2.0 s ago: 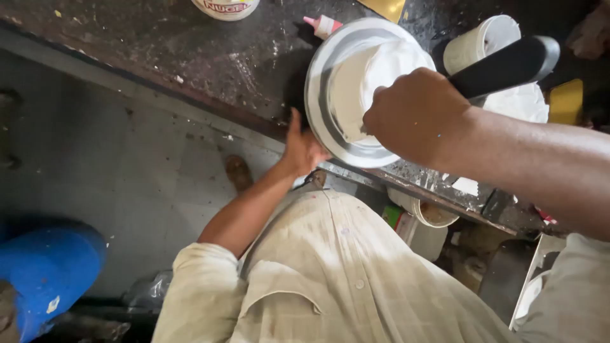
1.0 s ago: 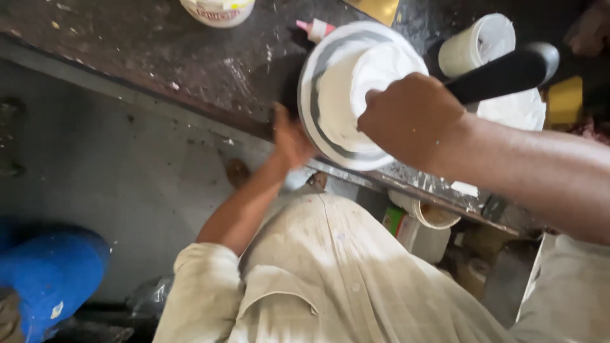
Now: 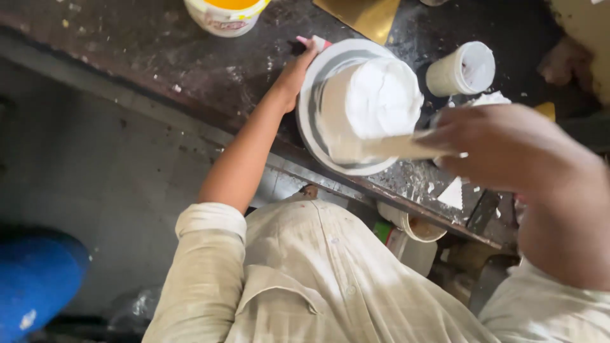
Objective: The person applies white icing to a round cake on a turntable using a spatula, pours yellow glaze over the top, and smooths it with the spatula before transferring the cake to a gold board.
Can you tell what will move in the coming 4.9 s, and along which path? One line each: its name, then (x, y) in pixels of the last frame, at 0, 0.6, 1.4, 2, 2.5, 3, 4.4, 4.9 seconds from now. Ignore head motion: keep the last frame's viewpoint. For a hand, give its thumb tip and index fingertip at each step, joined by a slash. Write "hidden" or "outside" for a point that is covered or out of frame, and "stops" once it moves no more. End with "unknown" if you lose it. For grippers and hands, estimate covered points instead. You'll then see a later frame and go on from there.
round metal cake turntable: (355, 107) (352, 100) (348, 92) (357, 99) (353, 100) stops
round white iced cake: (372, 103) (359, 94) (353, 81) (363, 87) stops
black-handled icing spatula: (419, 145) (404, 152) (478, 186) (516, 165) (449, 143) (406, 132) (400, 151) (419, 136)
left hand: (308, 42)/(332, 57) (306, 53)/(309, 61) (296, 128)/(304, 124) (339, 154)/(332, 146) (292, 111)/(292, 106) (308, 150)/(309, 149) (301, 135)/(302, 137) (284, 108)/(284, 103)
right hand: (449, 168)/(427, 153) (398, 168)/(413, 146) (476, 211)/(488, 181) (511, 163)/(508, 142) (452, 185)/(451, 154) (411, 160)/(406, 140) (405, 175)/(403, 158) (423, 168)/(422, 146)

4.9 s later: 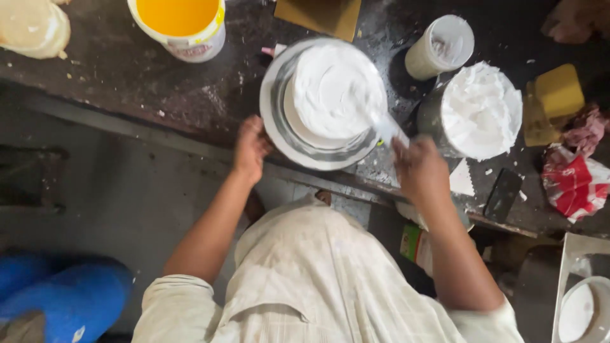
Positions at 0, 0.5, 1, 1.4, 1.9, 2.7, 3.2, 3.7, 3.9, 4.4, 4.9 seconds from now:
black-handled icing spatula: (389, 129) (381, 131) (375, 136) (375, 135) (376, 136) (377, 138) (377, 145) (400, 108) (362, 85) (379, 94) (381, 89)
left hand: (261, 121)/(263, 117) (274, 122)/(278, 118) (286, 163)/(286, 158) (258, 140)/(258, 143) (300, 173)/(303, 171) (301, 171)/(306, 169) (295, 179)/(296, 175) (316, 169)/(325, 170) (322, 170)/(335, 177) (235, 121)/(287, 121) (258, 126)/(296, 129)
right hand: (399, 160)/(393, 138) (391, 155)/(390, 135) (385, 159)/(381, 139) (386, 158)/(382, 138) (386, 162)/(382, 141) (385, 164)/(383, 143) (386, 171)/(383, 150) (351, 132)/(342, 122) (326, 135)/(328, 134) (337, 141)/(343, 140) (333, 131)/(339, 130)

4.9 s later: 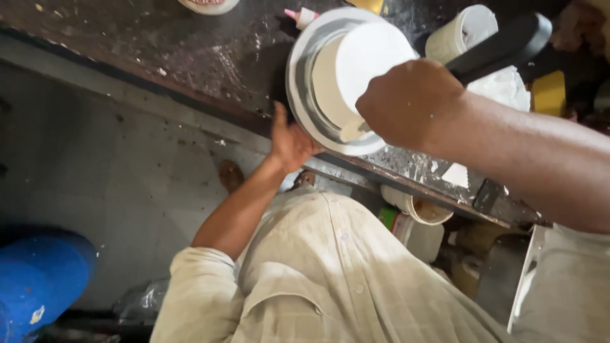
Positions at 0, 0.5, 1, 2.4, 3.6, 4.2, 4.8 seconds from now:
round white iced cake: (360, 69) (358, 73) (360, 76) (357, 73) (360, 72) (361, 82) (363, 72)
black-handled icing spatula: (453, 73) (440, 74) (438, 71) (438, 68) (446, 64) (480, 104) (450, 200)
left hand: (277, 98)/(323, 106) (266, 97)/(311, 91) (251, 83)/(302, 81) (249, 91)/(301, 81) (259, 86)/(308, 83) (283, 68)/(298, 66) (280, 82)/(283, 75)
right hand: (390, 112)/(394, 113) (383, 114)/(389, 114) (366, 117)/(378, 107) (368, 115)/(368, 111) (374, 110)/(376, 107) (484, 133)/(487, 104) (443, 215)/(454, 206)

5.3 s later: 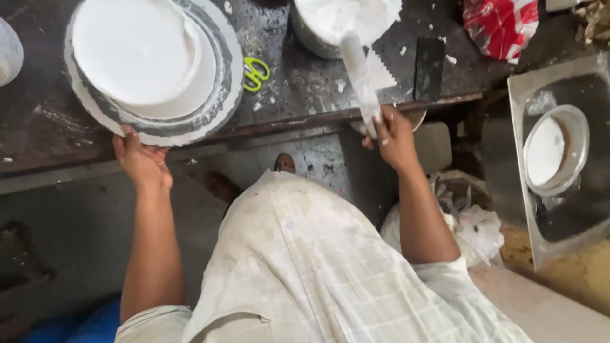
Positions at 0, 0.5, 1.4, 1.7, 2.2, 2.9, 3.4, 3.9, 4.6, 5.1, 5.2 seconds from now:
round metal cake turntable: (154, 67) (172, 79) (172, 79) (172, 79) (172, 79) hidden hidden hidden hidden hidden hidden
round white iced cake: (139, 51) (157, 67) (157, 67) (157, 67) (157, 67) hidden hidden hidden hidden hidden hidden
black-handled icing spatula: (367, 100) (363, 31) (363, 31) (363, 31) (363, 31) hidden hidden hidden hidden hidden hidden
white triangular serrated scraper: (379, 73) (379, 73) (366, 91) (373, 100) (441, 171) (596, 149) (575, 151) (569, 153) (590, 152) (547, 142) (553, 152)
left hand: (122, 129)/(129, 123) (116, 120)/(116, 111) (107, 109)/(109, 96) (104, 145)/(132, 150) (374, 176)/(378, 171) (583, 146)/(589, 143) (570, 143)/(568, 166) (571, 144)/(570, 146) (605, 136)/(603, 161) (544, 126)/(556, 136) (573, 141)/(560, 155)
right hand: (374, 119)/(368, 113) (431, 55)/(435, 43) (368, 105)/(387, 95) (367, 117)/(382, 113) (423, 181)/(427, 182) (549, 174)/(539, 173) (563, 157)/(572, 152) outside (565, 154)/(564, 153) (519, 145)/(521, 142) (549, 144)/(544, 141)

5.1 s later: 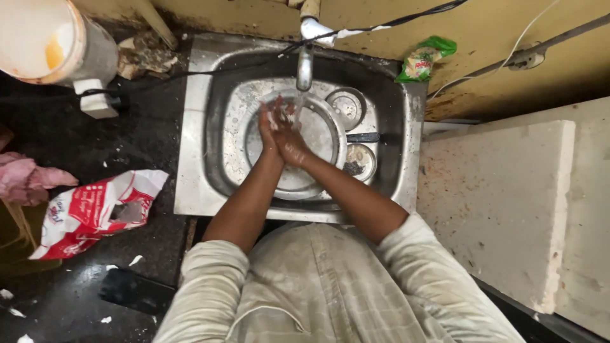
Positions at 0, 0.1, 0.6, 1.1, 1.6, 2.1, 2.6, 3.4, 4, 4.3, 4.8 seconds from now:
white triangular serrated scraper: (276, 119) (286, 129) (277, 121) (284, 125) (319, 141) (343, 134) (351, 138) (334, 176) (280, 227) outside outside
chrome tap handle: (315, 31) (315, 31) (315, 31) (315, 31) (315, 31) (315, 31) (312, 36) (311, 49) (311, 49) hidden hidden
left hand: (248, 134)/(270, 110) (277, 110)/(296, 111) (264, 120)/(285, 109) (274, 114)/(294, 109) (300, 132)/(302, 124) (295, 86)/(298, 83) (329, 31)/(310, 22) (320, 172)/(317, 155) (244, 306)/(248, 297) outside outside
right hand: (275, 135)/(273, 125) (279, 119)/(276, 117) (279, 125)/(286, 99) (285, 129)/(283, 108) (321, 120)/(322, 125) (357, 130)/(362, 111) (363, 134)/(370, 121) (338, 170)/(342, 151) (303, 223)/(302, 210) (226, 337)/(226, 338) outside

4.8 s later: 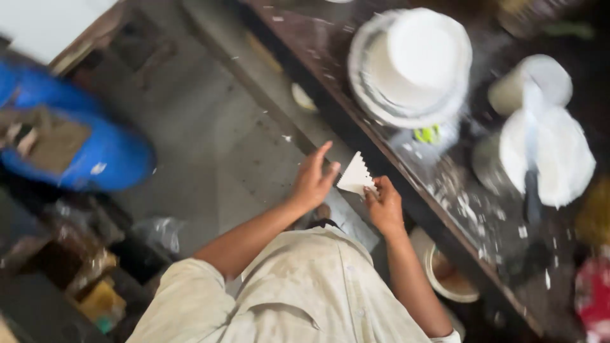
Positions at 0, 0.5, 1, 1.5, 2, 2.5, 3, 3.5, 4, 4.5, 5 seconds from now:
white triangular serrated scraper: (356, 176) (193, 140) (58, 212) outside outside (53, 120) (81, 124) (88, 150) (49, 146) (19, 129) (37, 150)
pink cloth: hidden outside outside outside outside (48, 176) (51, 144) (51, 170) outside outside outside
left hand: (336, 164)/(327, 143) (194, 153)/(198, 145) (59, 209)/(54, 204) outside outside (50, 163)/(18, 177) (95, 171)/(50, 191) (77, 166)/(75, 184) (36, 164)/(33, 200) outside (30, 178)/(44, 180)
right hand: (366, 188)/(371, 185) (210, 143)/(204, 140) (44, 159)/(44, 161) outside outside (28, 165)/(30, 173) (57, 136)/(63, 144) (59, 173)/(64, 186) (8, 132)/(4, 151) outside outside

